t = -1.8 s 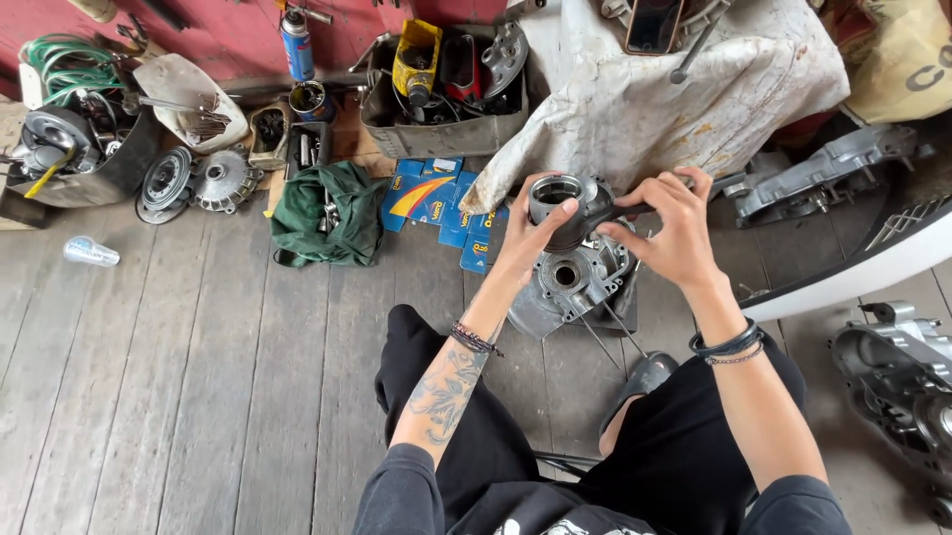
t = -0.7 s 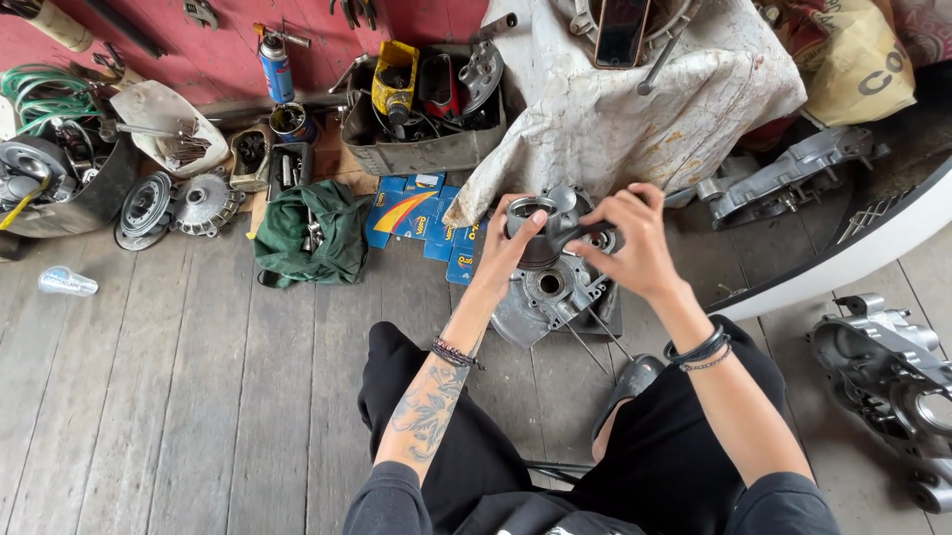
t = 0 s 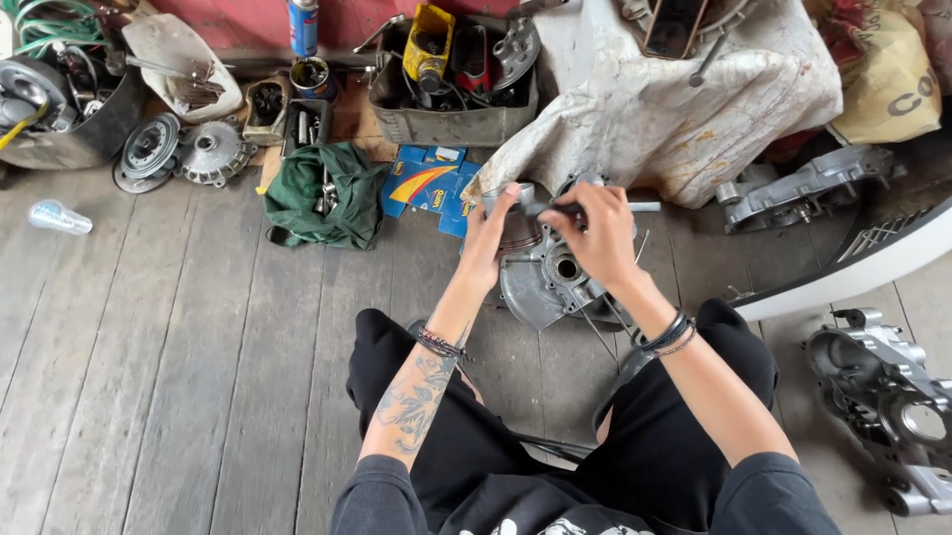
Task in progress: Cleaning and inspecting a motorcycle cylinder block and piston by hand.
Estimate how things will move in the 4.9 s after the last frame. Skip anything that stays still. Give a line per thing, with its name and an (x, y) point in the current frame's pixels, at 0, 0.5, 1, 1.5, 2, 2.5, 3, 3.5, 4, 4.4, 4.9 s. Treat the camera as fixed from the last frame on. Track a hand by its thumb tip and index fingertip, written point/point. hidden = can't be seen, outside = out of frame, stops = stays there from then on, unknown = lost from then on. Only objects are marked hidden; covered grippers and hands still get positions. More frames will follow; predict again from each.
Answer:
silver metal piston: (516, 218) (515, 211) (551, 198) (557, 200) (571, 201) (603, 209) (586, 204) (596, 205) (584, 206) stops
flat file wrapped in dark sandpaper: (562, 214) (553, 218) (592, 210) (597, 217) (610, 219) (645, 207) (622, 223) (642, 209) (622, 219) (628, 210) (615, 223)
left hand: (521, 184)/(496, 199) (534, 190)/(518, 183) (570, 183)/(551, 168) (572, 186)/(564, 172) (597, 187)/(580, 178) (634, 193)/(615, 190) (616, 189)/(599, 180) (629, 198)/(611, 183) (615, 193)/(598, 179) stops
right hand: (540, 216)/(560, 204) (550, 221)/(566, 226) (581, 212)/(595, 217) (587, 221)/(601, 232) (602, 228)/(616, 242) (646, 212)/(653, 231) (612, 230)/(626, 243) (631, 215)/(639, 230) (611, 227)/(623, 242) (616, 222)/(628, 234) (603, 232)/(617, 244)

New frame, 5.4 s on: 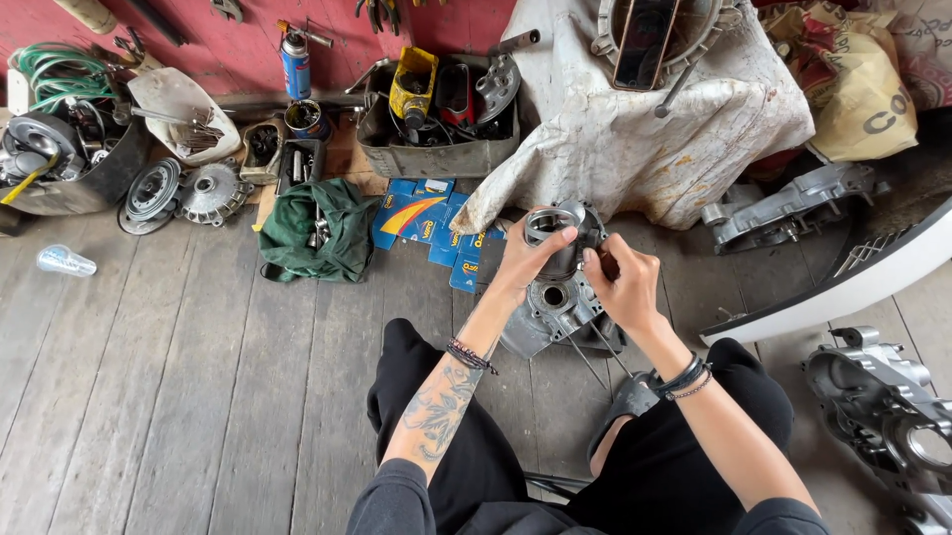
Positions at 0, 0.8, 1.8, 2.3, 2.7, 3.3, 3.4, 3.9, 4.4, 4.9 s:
flat file wrapped in dark sandpaper: (593, 242) (587, 246) (592, 246) (594, 246) (572, 268) (585, 247) (599, 234) (582, 256) (588, 255) (588, 250)
right hand: (590, 250)/(603, 266) (577, 260)/(590, 273) (589, 250)/(601, 268) (585, 255)/(596, 271) (558, 276)/(574, 286) (575, 259)/(590, 269) (592, 244)/(605, 257) (573, 266)/(588, 277) (578, 258)/(593, 271) (579, 259)/(594, 269)

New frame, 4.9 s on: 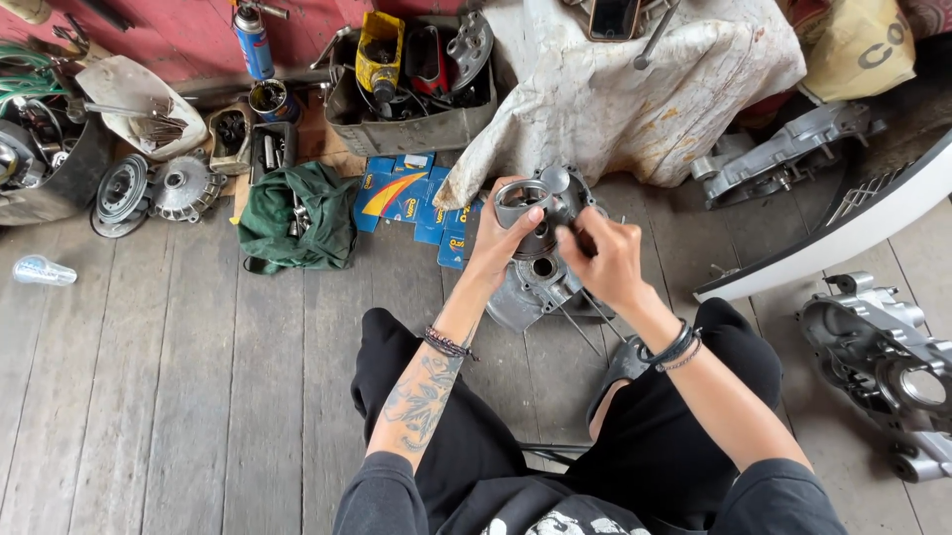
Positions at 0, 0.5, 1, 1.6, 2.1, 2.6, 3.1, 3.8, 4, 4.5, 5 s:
silver metal piston: (527, 217) (523, 216) (526, 219) (522, 223) (536, 238) (525, 235) (527, 228) (528, 220) stops
flat file wrapped in dark sandpaper: (568, 221) (561, 232) (571, 217) (553, 237) (585, 219) (556, 246) (565, 237) (548, 243) (570, 212) (561, 237) (551, 243)
left hand: (541, 207)/(532, 185) (541, 207)/(529, 186) (536, 204)/(532, 187) (540, 206)/(538, 189) (525, 193)/(555, 200) (529, 191)/(540, 194) (530, 195)/(539, 200) (540, 195)/(533, 194) (537, 192)/(535, 187) stops
right hand: (560, 231)/(576, 241) (549, 240)/(569, 250) (564, 228)/(579, 238) (547, 249)/(567, 255) (575, 219)/(591, 231) (546, 248)/(567, 257) (550, 245)/(571, 254) (539, 246)/(560, 253) (563, 222)/(582, 232) (551, 242)/(569, 248) (543, 246)/(561, 254)

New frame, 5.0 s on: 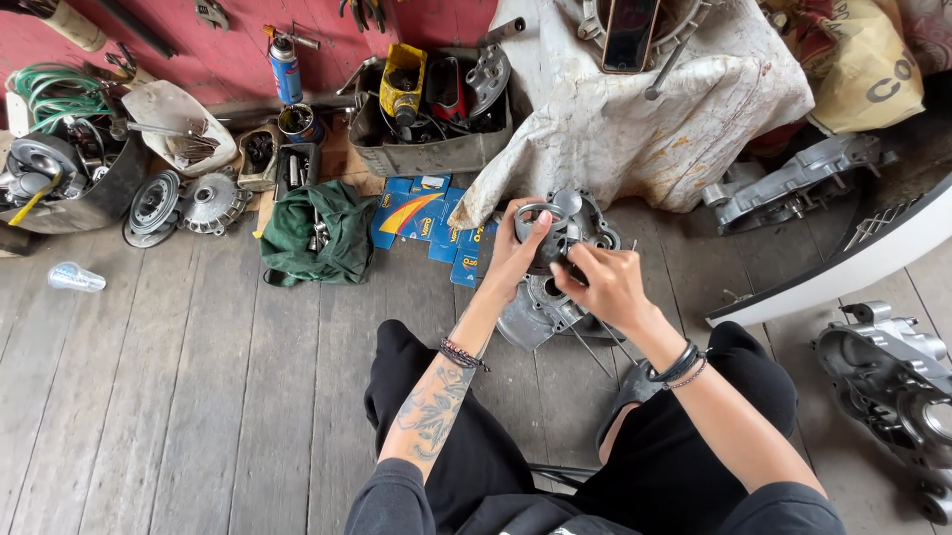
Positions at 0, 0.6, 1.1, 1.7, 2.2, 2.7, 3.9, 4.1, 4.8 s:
flat file wrapped in dark sandpaper: (564, 260) (585, 241) (578, 261) (568, 264) (575, 243) (581, 248) (590, 266) (582, 270) (606, 257)
left hand: (550, 213)/(546, 204) (557, 223)/(556, 209) (547, 219)/(545, 204) (553, 220)/(550, 208) (549, 212)/(547, 204) (567, 218)/(560, 218) (570, 225)/(562, 225) (569, 225)/(560, 224) (563, 225)/(570, 216)
right hand: (556, 263)/(573, 271) (574, 247)/(593, 258) (563, 264)/(580, 271) (557, 267)/(577, 275) (564, 252)/(581, 257) (568, 251)/(586, 258) (572, 284)/(590, 273) (564, 288)/(584, 275) (584, 267)/(597, 267)

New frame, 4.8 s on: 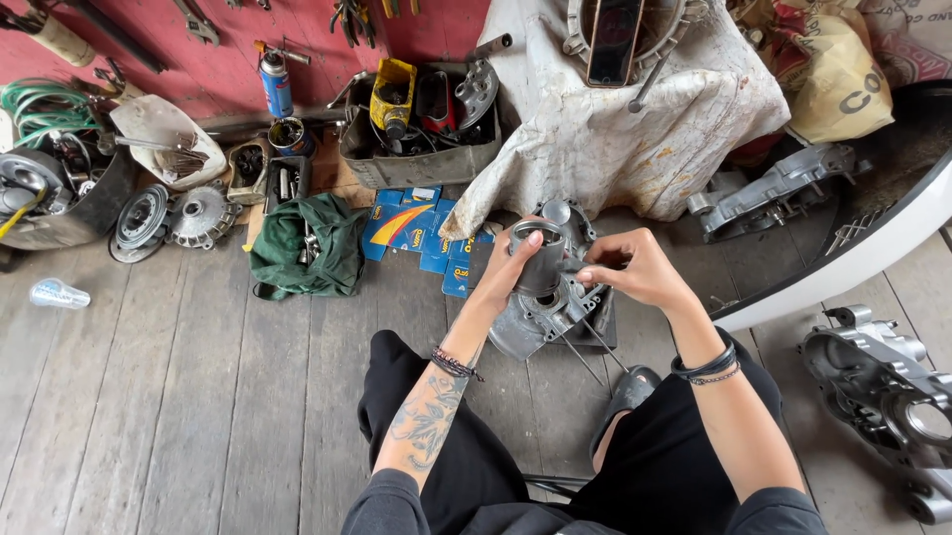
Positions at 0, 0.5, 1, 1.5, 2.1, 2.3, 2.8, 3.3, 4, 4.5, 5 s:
silver metal piston: (538, 257) (538, 256) (533, 251) (535, 248) (499, 260) (506, 254) (532, 247) (525, 243) (529, 241) (534, 243) (525, 252)
flat file wrapped in dark sandpaper: (595, 265) (605, 253) (585, 258) (583, 263) (555, 254) (543, 283) (570, 280) (567, 272) (582, 262) (576, 277) (578, 261)
left hand: (552, 234)/(559, 225) (541, 234)/(556, 225) (544, 230)/(550, 221) (548, 232)/(552, 222) (509, 233)/(512, 224) (523, 235)/(521, 224) (554, 230)/(546, 219) (546, 224)/(532, 222) (550, 216)/(540, 221) (555, 224)/(546, 222) (534, 218)/(522, 223)
right hand: (573, 275)/(586, 275) (595, 248)/(583, 272) (568, 269)/(582, 261) (564, 279)/(575, 257) (541, 267)/(553, 248) (532, 303)/(544, 278) (554, 297)/(569, 277) (551, 291)/(563, 268) (565, 281)/(575, 258) (560, 298)/(573, 274) (564, 279)/(582, 257)

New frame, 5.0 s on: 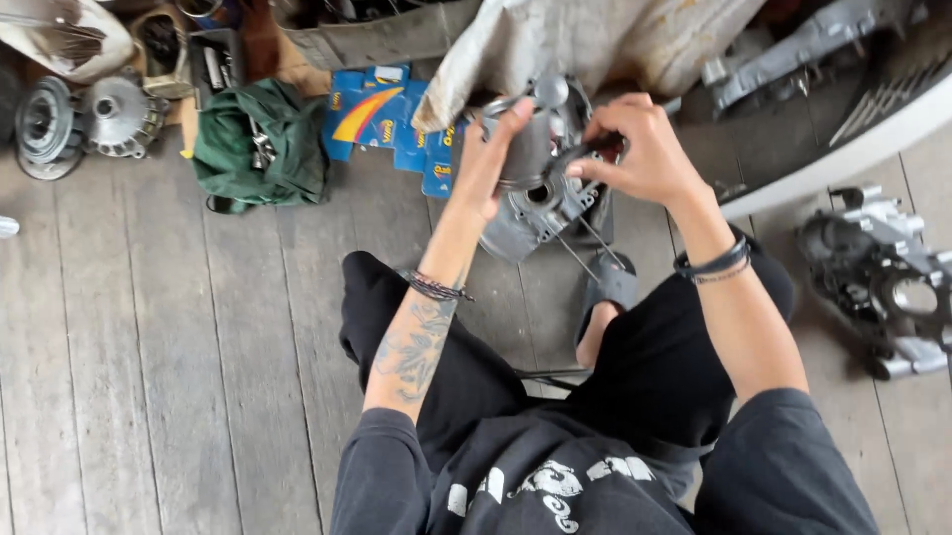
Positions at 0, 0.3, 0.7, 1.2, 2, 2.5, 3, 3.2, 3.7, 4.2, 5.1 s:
silver metal piston: (521, 144) (518, 143) (524, 141) (524, 135) (517, 136) (530, 180) (539, 234) (541, 231) (541, 205) (540, 167) (519, 153)
flat file wrapped in dark sandpaper: (583, 152) (572, 167) (596, 142) (568, 161) (576, 149) (604, 163) (591, 217) (571, 231) (594, 186) (588, 146) (560, 172)
left hand: (534, 99)/(514, 105) (528, 106)/(527, 106) (537, 106)/(526, 105) (511, 87)/(524, 83) (535, 111)/(528, 106) (523, 159)/(541, 138) (547, 226)/(526, 189) (567, 223)/(517, 185) (551, 175)/(534, 158) (538, 121)/(543, 143) (512, 100)/(528, 123)
right hand: (568, 175)/(587, 145) (561, 195)/(570, 163) (570, 176)/(593, 146) (541, 194)/(568, 159) (553, 177)/(582, 148) (582, 175)/(603, 148) (607, 237)/(616, 219) (574, 264)/(580, 243) (599, 208)/(611, 195) (588, 157)/(596, 154) (555, 179)/(562, 176)

